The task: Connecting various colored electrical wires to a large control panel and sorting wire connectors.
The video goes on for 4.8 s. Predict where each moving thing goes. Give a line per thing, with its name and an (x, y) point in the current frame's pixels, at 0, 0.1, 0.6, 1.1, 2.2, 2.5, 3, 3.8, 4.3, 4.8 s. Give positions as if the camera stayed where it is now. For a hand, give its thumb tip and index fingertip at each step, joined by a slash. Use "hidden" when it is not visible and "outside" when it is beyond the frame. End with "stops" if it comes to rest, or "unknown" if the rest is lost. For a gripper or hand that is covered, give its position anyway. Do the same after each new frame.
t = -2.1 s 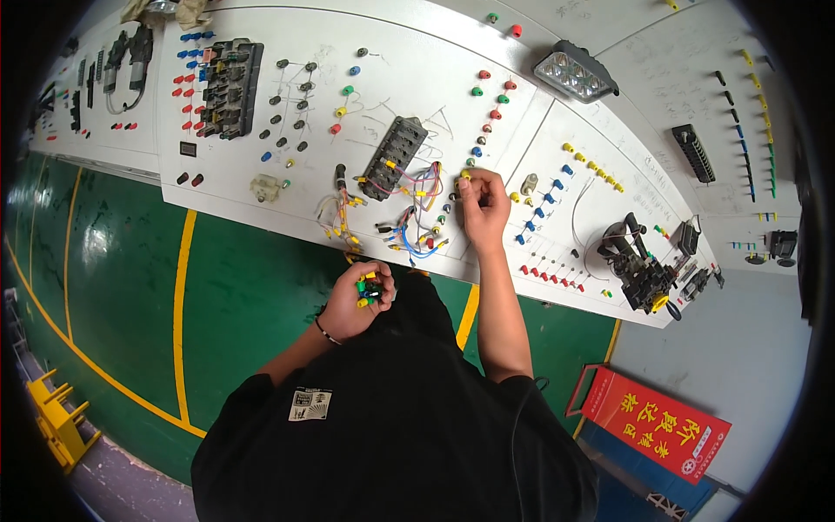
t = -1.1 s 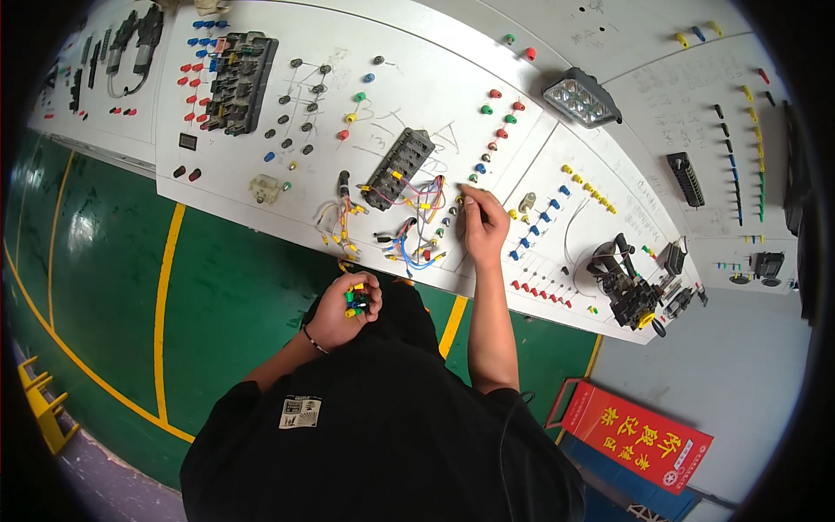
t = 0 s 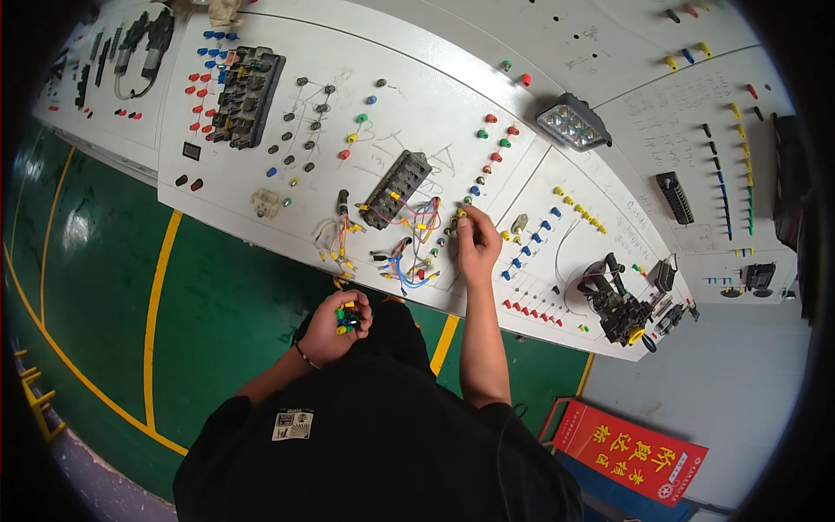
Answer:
yellow connector cap: hidden hidden hidden hidden hidden hidden (430, 282) (459, 233) (457, 228) (455, 227)
left hand: (352, 294)/(361, 303) (352, 293)/(361, 302) (352, 292)/(361, 301) (356, 299)/(362, 303) (371, 314)/(371, 300) (356, 293)/(368, 305) (355, 291)/(373, 303) stops
right hand: (463, 220)/(462, 210) (463, 218)/(462, 207) (461, 217)/(461, 208) (459, 218)/(458, 211) (360, 315)/(360, 305) (362, 313)/(365, 306) (433, 284)/(430, 279) (458, 236)/(463, 232) (454, 232)/(461, 227) (451, 225)/(459, 231)

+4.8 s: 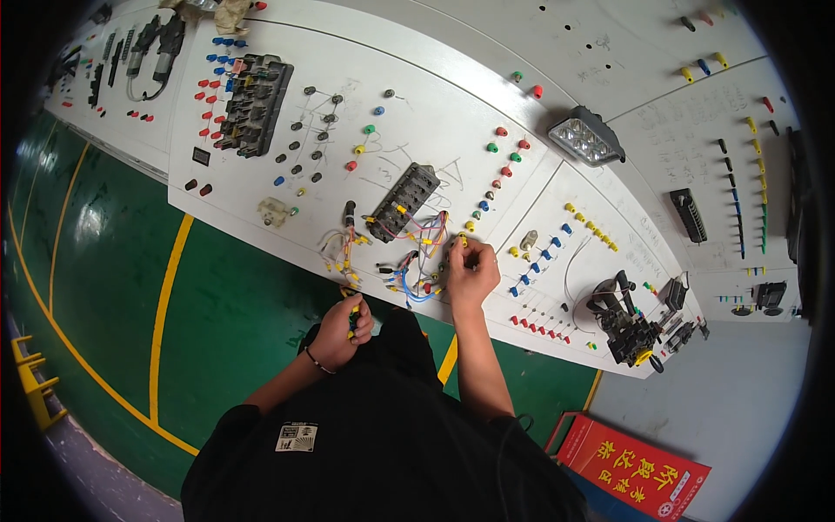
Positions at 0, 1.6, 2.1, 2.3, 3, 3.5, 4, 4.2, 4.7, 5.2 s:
bunch of colored connector caps: (354, 321) (343, 327) (335, 328) stops
left hand: (358, 296)/(360, 313) (351, 301)/(351, 318) (343, 303)/(341, 320) stops

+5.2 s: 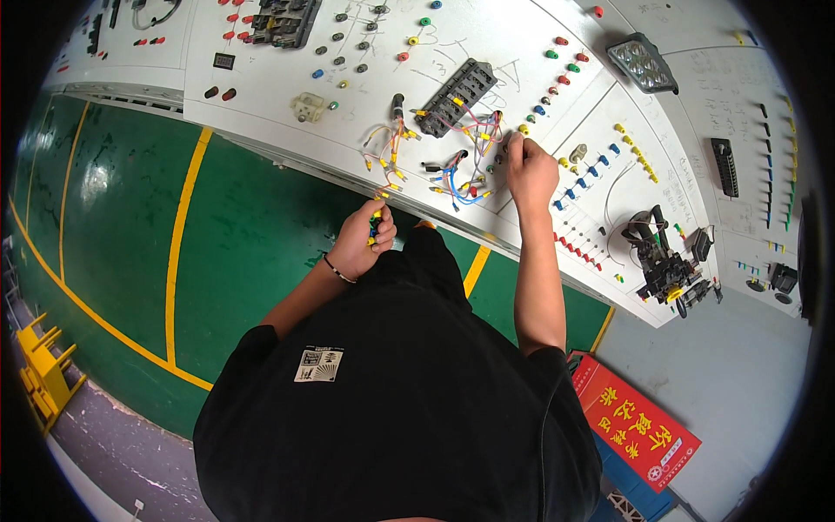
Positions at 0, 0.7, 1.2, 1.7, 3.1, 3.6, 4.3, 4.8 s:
left hand: (382, 200)/(381, 218) (384, 199)/(382, 217) (387, 198)/(385, 216) (385, 198)/(383, 215) (382, 198)/(380, 214) (383, 190)/(405, 198) stops

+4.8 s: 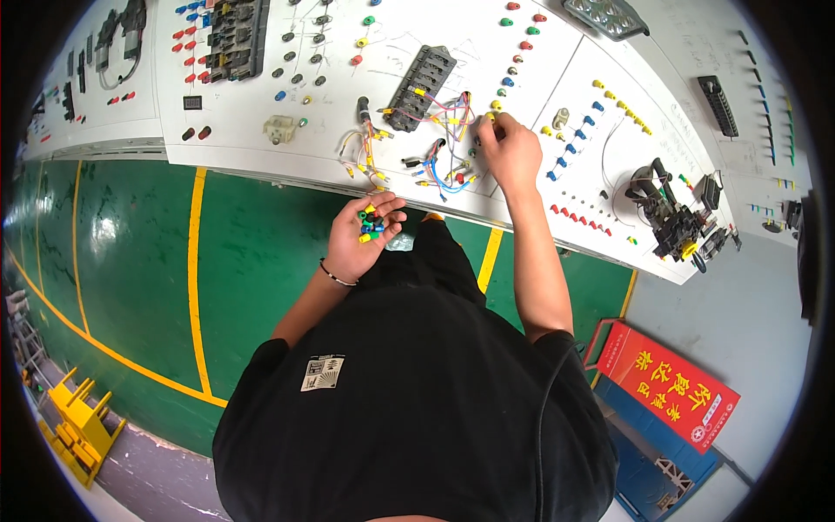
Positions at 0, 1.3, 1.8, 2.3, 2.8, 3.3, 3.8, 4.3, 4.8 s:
bunch of colored connector caps: (370, 223) (366, 232) (384, 225) (416, 207) (420, 207) (407, 187) (398, 172) (408, 164) (413, 161)
black connector cap: hidden hidden hidden hidden (509, 120) (518, 96) (507, 77) stops
left hand: (366, 198)/(391, 196) (363, 207)/(384, 205) (383, 200)/(411, 186) (425, 209)/(437, 188) (421, 179)/(438, 186) (419, 164)/(429, 184) (413, 151)/(421, 169) (423, 144)/(431, 160) (426, 141)/(433, 160)
right hand: (478, 119)/(493, 132) (479, 119)/(489, 130) (421, 218)/(429, 208) (430, 216)/(435, 200) (503, 129)/(512, 119) (512, 105)/(524, 98) (502, 86)/(513, 81) (502, 82)/(511, 76) (493, 74)/(508, 83)

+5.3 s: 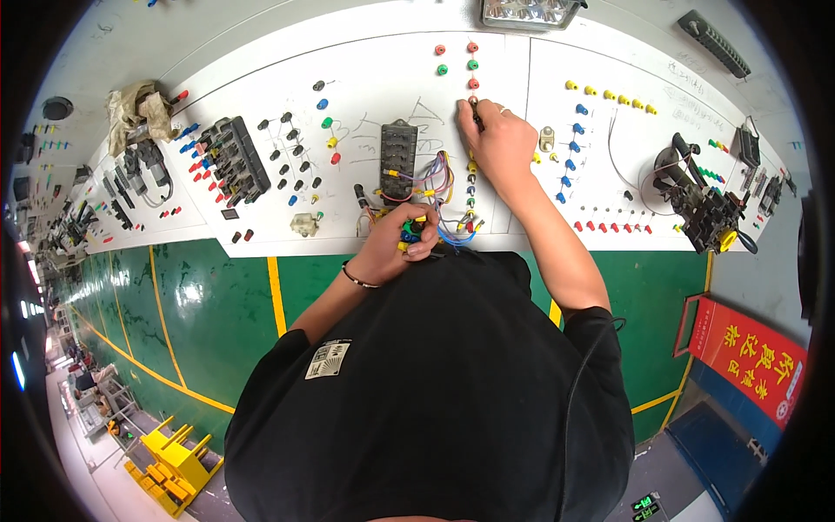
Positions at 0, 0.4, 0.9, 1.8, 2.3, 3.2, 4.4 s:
bunch of colored connector caps: (411, 231) (412, 229) (411, 229) (415, 227) (419, 226) (413, 235) (291, 262)
left hand: (420, 209)/(430, 225) (421, 207)/(431, 224) (420, 207)/(429, 221) (424, 203)/(432, 219) (427, 205)/(437, 219) (424, 213)/(432, 230) (288, 241)/(297, 246)
right hand: (463, 107)/(478, 116) (469, 113)/(479, 119) (468, 114)/(484, 133) (468, 116)/(488, 136) (471, 124)/(493, 140) (480, 116)/(498, 137) (500, 109)/(517, 129)

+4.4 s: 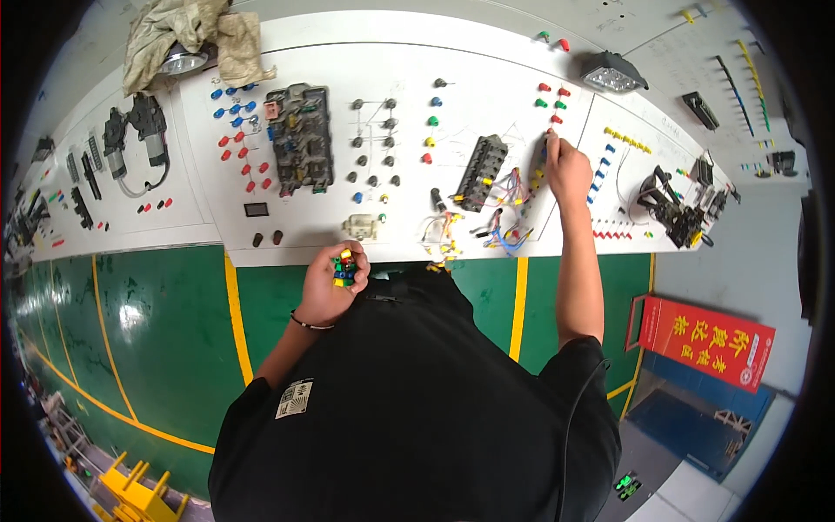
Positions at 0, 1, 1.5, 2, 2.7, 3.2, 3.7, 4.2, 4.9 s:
bunch of colored connector caps: (344, 269) (296, 268) (294, 267) (294, 265) (294, 265) (308, 264) (324, 263) (373, 262) hidden
black connector cap: hidden (557, 145) (555, 144) (557, 143) (558, 144) (555, 142) (543, 141) stops
left hand: (340, 245)/(355, 250) (293, 248)/(305, 254) stops
right hand: (549, 137)/(556, 153) (557, 138)/(560, 151) (557, 141)/(560, 153) (556, 143)/(562, 154) (554, 146)/(562, 154) (553, 143)/(562, 144) (537, 145)/(546, 145) stops

